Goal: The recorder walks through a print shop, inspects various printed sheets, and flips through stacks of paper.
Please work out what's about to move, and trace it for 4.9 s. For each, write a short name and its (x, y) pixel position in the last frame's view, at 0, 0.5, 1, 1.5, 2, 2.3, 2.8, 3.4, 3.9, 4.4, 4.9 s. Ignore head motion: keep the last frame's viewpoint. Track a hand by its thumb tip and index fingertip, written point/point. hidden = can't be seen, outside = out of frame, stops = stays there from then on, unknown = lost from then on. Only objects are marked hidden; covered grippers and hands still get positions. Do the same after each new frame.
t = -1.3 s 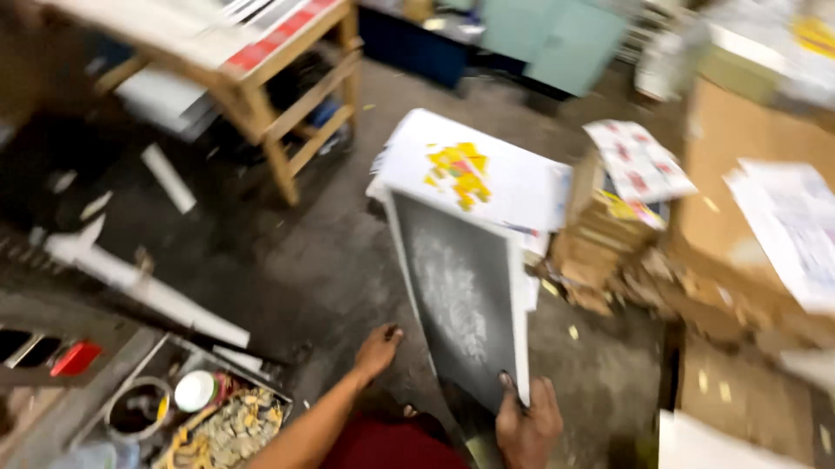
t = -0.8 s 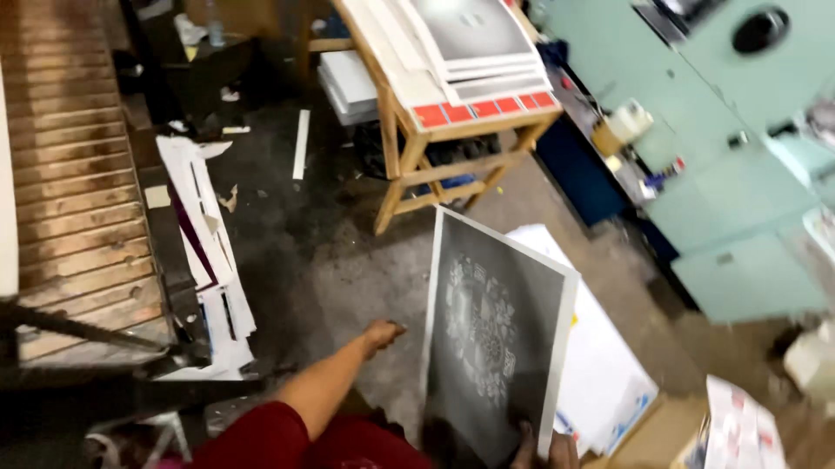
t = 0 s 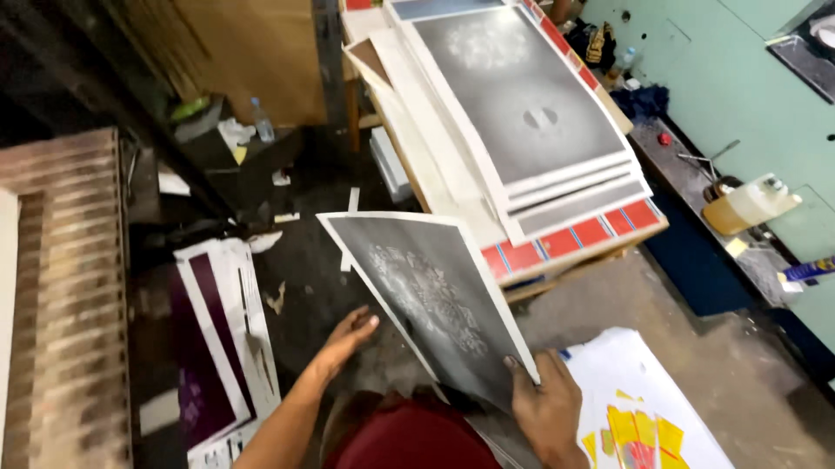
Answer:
gray sheets with floral print: (446, 326) (469, 254) (486, 228) (478, 213) (494, 221) (491, 206) (484, 195) (501, 151) (491, 165) (504, 149) (514, 144)
gray sheets with floral print: (517, 85) (517, 85) (517, 85) (517, 85) (517, 85) (517, 85) (517, 85) (517, 85) (448, 186) (518, 210) (532, 194)
purple printed sheet: hidden hidden hidden hidden hidden hidden hidden hidden hidden (503, 245) (477, 226)
left hand: (375, 319)/(370, 308) (403, 290)/(391, 267) (387, 279)/(393, 283) (404, 251)/(403, 257) (400, 251)/(400, 258) (390, 261)/(386, 270) (396, 277)/(413, 270) (491, 192)/(494, 191) (406, 241)/(451, 238) (452, 205)/(491, 202) (503, 174)/(512, 180)
right hand: (515, 359)/(524, 361) (552, 278)/(571, 270) (556, 135)/(588, 114) (406, 287)/(409, 288) (440, 374)/(445, 372) (445, 352)/(465, 357) (428, 336)/(443, 340) (427, 336)/(451, 352) (449, 309)/(472, 322) (453, 294)/(478, 309) (418, 320)/(439, 334)

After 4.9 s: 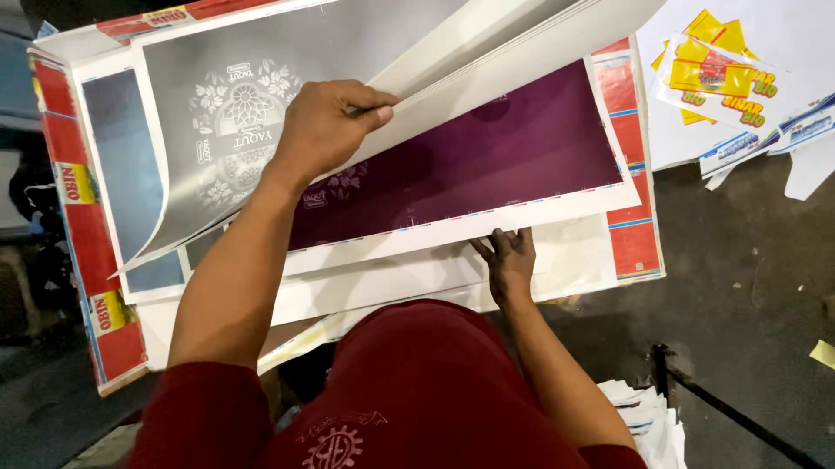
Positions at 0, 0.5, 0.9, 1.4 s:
gray sheets with floral print: (346, 85) (346, 72) (332, 60) (332, 61)
gray sheets with floral print: (437, 85) (432, 73) (406, 56) (413, 58)
purple printed sheet: (437, 159) (439, 152) (414, 145) (415, 143)
left hand: (390, 113)/(396, 102) (384, 101)/(385, 94) (367, 78)/(369, 70) (378, 82)/(380, 75)
right hand: (496, 231)/(508, 209) (458, 240)/(479, 211) (469, 237)/(460, 244) (453, 244)/(451, 223)

